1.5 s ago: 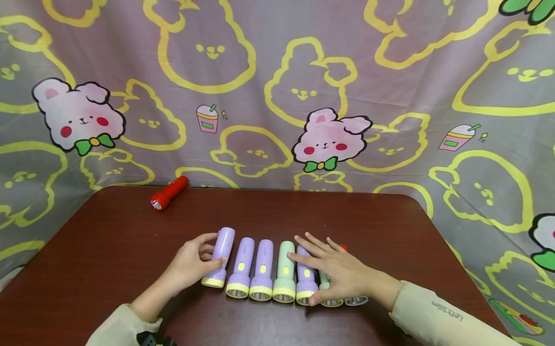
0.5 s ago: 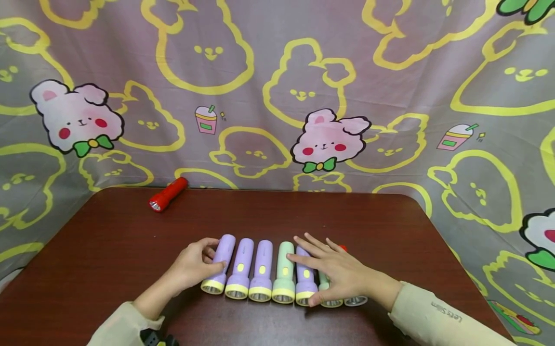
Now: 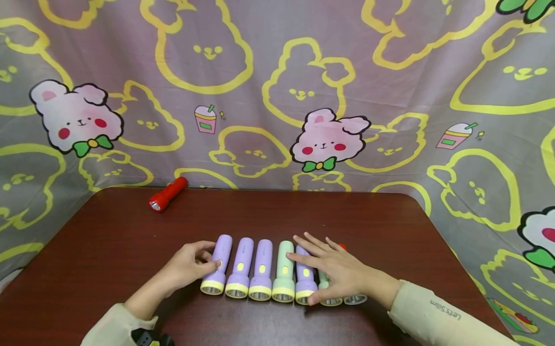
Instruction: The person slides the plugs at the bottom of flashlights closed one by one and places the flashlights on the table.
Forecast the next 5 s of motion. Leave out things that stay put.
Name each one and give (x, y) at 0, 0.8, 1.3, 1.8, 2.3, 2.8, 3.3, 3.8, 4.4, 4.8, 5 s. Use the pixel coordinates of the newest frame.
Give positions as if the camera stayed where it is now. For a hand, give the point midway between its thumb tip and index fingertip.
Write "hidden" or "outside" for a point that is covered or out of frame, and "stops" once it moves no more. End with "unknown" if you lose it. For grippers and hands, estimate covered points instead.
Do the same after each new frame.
left hand: (218, 256) (218, 258) (200, 247) (168, 215) (159, 195) (159, 192) (163, 195) (165, 198) (168, 198) stops

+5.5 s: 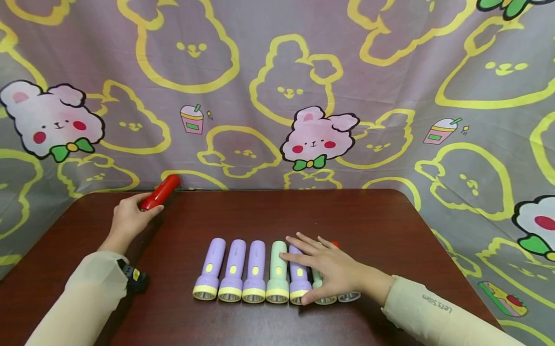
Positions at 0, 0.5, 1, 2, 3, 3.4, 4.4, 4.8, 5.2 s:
red flashlight: (160, 194) (160, 196) (168, 201) (197, 212) (228, 226) (244, 226) (262, 230) (267, 236) (267, 240)
left hand: (156, 201) (155, 204) (162, 209) (191, 222) (222, 238) (237, 239) (258, 244) (264, 250) (265, 253)

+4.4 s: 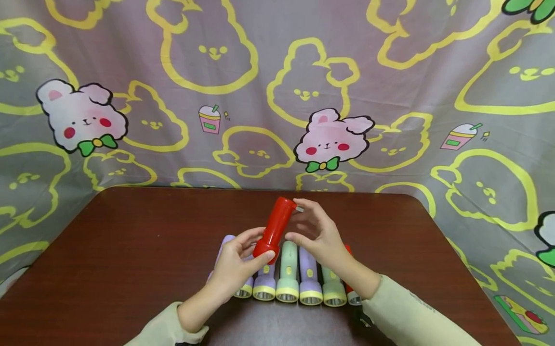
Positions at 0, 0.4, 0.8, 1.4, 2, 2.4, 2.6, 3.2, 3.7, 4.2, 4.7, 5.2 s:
red flashlight: (275, 229) (280, 236) (279, 239) (277, 242) (274, 245) (271, 247) (270, 246) (256, 243) (240, 239) (221, 241) (205, 245) (200, 247)
left hand: (270, 242) (276, 249) (277, 251) (276, 256) (273, 259) (271, 261) (269, 260) (256, 256) (240, 254) (221, 256) (205, 257) (200, 258)
right hand: (290, 220) (290, 222) (288, 225) (286, 228) (279, 231) (277, 231) (276, 230) (267, 225) (249, 221) (231, 220) (214, 224) (209, 227)

